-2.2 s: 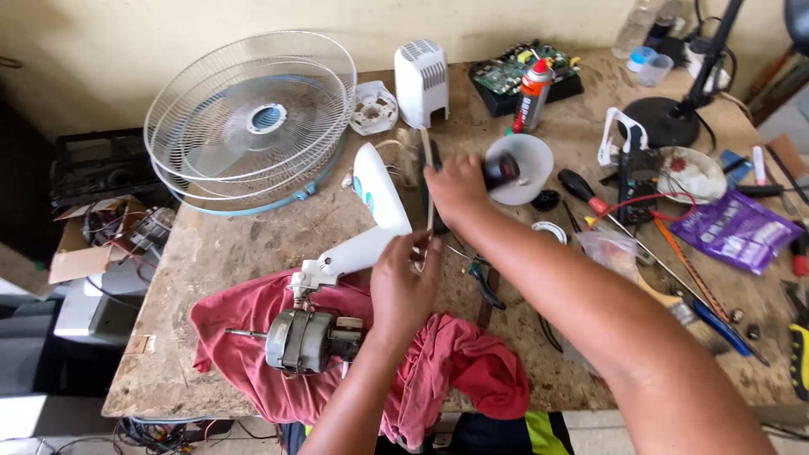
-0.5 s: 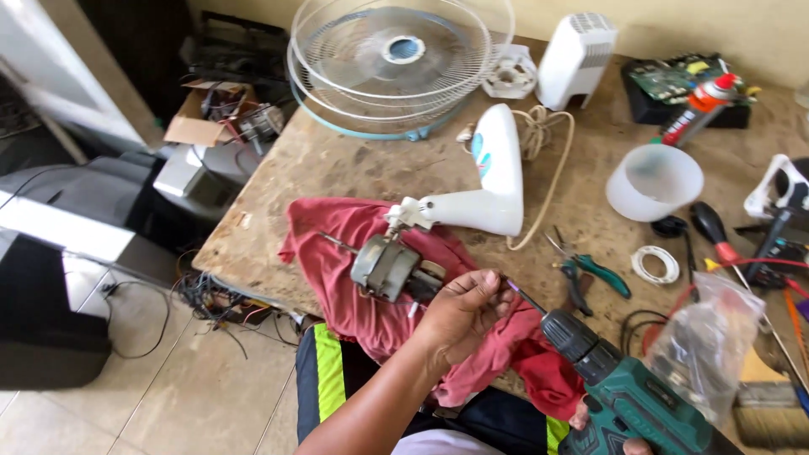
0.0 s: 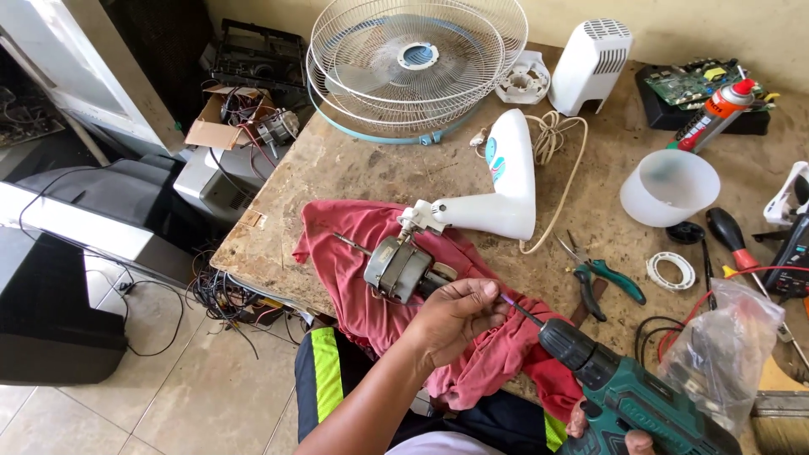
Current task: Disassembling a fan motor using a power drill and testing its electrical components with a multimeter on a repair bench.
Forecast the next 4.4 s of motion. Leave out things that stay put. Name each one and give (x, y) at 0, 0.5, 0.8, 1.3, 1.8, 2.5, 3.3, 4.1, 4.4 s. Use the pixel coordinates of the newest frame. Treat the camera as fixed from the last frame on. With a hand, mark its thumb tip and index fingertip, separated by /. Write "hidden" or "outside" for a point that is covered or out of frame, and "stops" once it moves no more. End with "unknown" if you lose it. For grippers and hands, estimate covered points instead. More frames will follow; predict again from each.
green cordless drill: hidden (611, 384) (572, 367) (544, 351) (547, 347) stops
left hand: (492, 287)/(494, 287) (465, 291)/(392, 239) (455, 287)/(396, 237) (451, 290)/(415, 242) stops

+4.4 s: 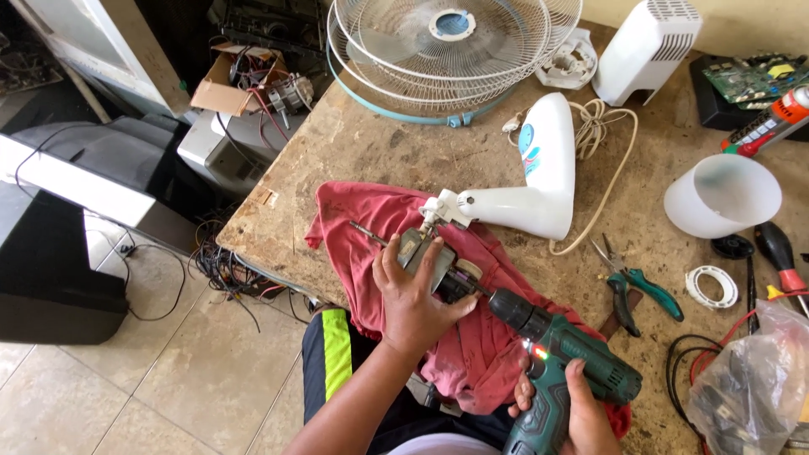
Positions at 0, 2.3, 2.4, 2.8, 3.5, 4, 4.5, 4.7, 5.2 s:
green cordless drill: (566, 351) hidden hidden hidden (645, 353) (613, 251) (584, 248) (584, 246) (586, 255)
fan motor with white stand and cord: (429, 258) (430, 269) (430, 269) (428, 267) (410, 227) stops
left hand: (477, 293)/(439, 240) (567, 275)/(561, 281) (554, 289)/(529, 265) (441, 300)/(386, 255) (403, 232)/(371, 219) (393, 226)/(360, 219) (392, 225)/(355, 220) (393, 225)/(361, 218) (395, 229)/(354, 221)

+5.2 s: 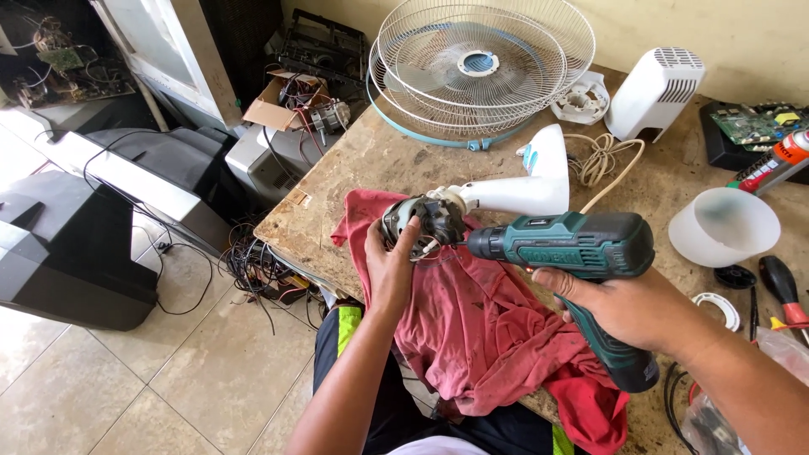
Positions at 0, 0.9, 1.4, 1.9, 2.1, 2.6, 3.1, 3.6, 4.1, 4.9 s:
green cordless drill: (575, 250) (572, 261) (606, 388) (586, 393) (584, 390) (578, 363) stops
fan motor with white stand and cord: (423, 224) (424, 227) (438, 256) (449, 255) stops
plastic packet of cable ties with blue label: hidden hidden hidden hidden hidden hidden hidden (344, 304) (329, 307) (471, 241)
left hand: (413, 221)/(378, 219) (413, 224)/(376, 221) (449, 272)/(401, 236) (434, 297)/(397, 256) (411, 309)/(397, 286) (332, 333)/(330, 325) (325, 297)/(312, 293) (319, 288)/(317, 299) (316, 287)/(325, 292) (449, 277)/(444, 254)
right hand: (545, 277)/(533, 259) (541, 291)/(534, 269) (627, 434)/(621, 368) (613, 422)/(609, 353) (619, 432)/(612, 359) (373, 397)/(369, 377) (349, 291)/(352, 291) (370, 291)/(374, 294) (339, 288)/(337, 283) (508, 220)/(507, 216)

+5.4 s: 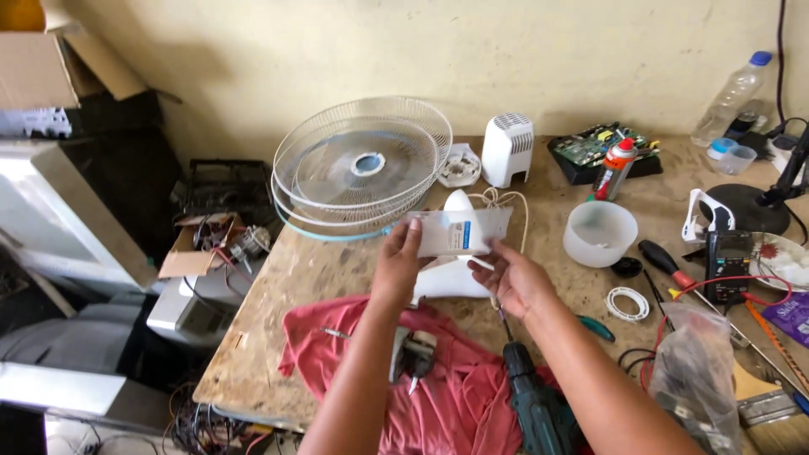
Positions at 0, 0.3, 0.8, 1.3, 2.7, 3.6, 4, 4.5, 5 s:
fan motor with white stand and cord: (411, 354) (411, 354) (411, 354) (411, 354) (411, 354) (411, 354) (411, 354) (382, 345) (400, 307)
plastic packet of cable ties with blue label: (455, 233) (466, 228) (452, 215) (466, 212) (614, 215) stops
white cable tie: hidden hidden (498, 222) (563, 246) (538, 235) (384, 385) (388, 386) (451, 336) (475, 331)
left hand: (421, 220)/(425, 220) (448, 214)/(437, 212) (426, 213)/(422, 217) (437, 219)/(442, 229) (540, 237)/(536, 229) (364, 387)/(352, 377) (371, 384)/(357, 379) (389, 377)/(343, 327) (391, 319)/(370, 311)
right hand: (494, 240)/(487, 247) (500, 242)/(491, 246) (517, 224)/(517, 217) (557, 213)/(556, 194) (553, 244)/(540, 254) (409, 401)/(405, 388) (404, 402)/(400, 395) (457, 373)/(449, 363) (461, 369)/(466, 347)

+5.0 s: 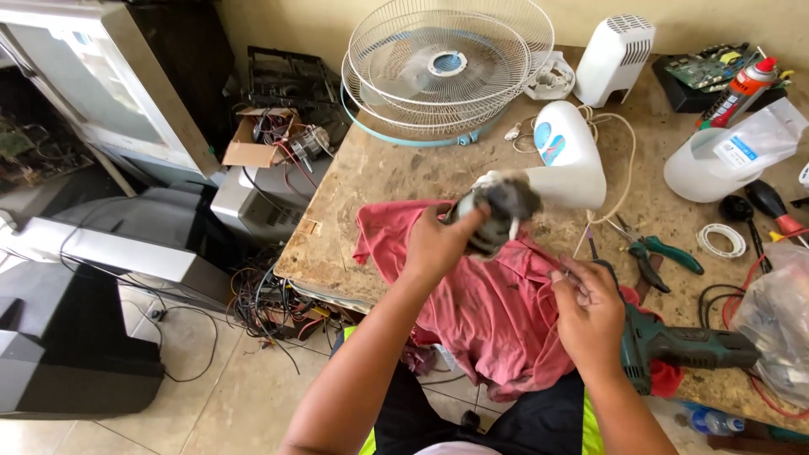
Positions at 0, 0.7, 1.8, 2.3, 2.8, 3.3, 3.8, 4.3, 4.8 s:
fan motor with white stand and cord: (498, 211) (455, 253) (443, 254) stops
white cable tie: (580, 243) (563, 225) (483, 271) (468, 286) (465, 282) (460, 285) (450, 298) (471, 283) (468, 281)
left hand: (498, 218)/(463, 212) (417, 248)/(464, 273) (449, 289)/(424, 267) (438, 276)/(424, 256) (436, 280)/(423, 257) (431, 262)/(427, 252) (432, 259)/(430, 253) (444, 268)/(441, 254) (436, 264)/(435, 252)
right hand: (558, 277)/(566, 257) (535, 267)/(544, 243) (494, 298)/(495, 290) (488, 300)/(485, 294) (481, 294)/(479, 289) (473, 299)/(468, 281) (475, 317)/(475, 309) (498, 297)/(497, 292) (493, 291)/(493, 285)

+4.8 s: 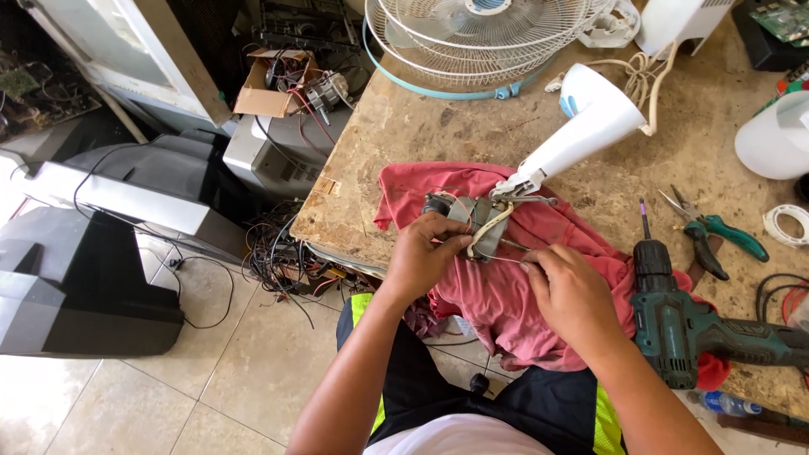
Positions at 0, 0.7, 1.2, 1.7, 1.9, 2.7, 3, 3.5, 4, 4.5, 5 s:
white cable tie: (502, 258) (503, 258) (494, 243) (468, 247) (465, 251) (480, 251) (479, 251) (479, 251) (485, 254) (476, 263) (475, 246)
left hand: (468, 238)/(468, 225) (460, 235)/(460, 229) (469, 236)/(469, 229) (459, 253)/(458, 234) (455, 262)/(456, 246) (466, 248)/(474, 249) (462, 247)/(472, 248) (460, 248)/(472, 250) (468, 257)/(481, 259) (469, 254)/(470, 251) (478, 250)/(475, 257)
right hand: (528, 269)/(528, 263) (528, 273)/(527, 266) (512, 253)/(512, 244) (491, 258)/(491, 251) (479, 266)/(481, 255) (484, 253)/(486, 243) (479, 255)/(482, 245) (480, 254)/(483, 246) (490, 264)/(501, 243) (486, 277)/(507, 281) (490, 277)/(511, 287)

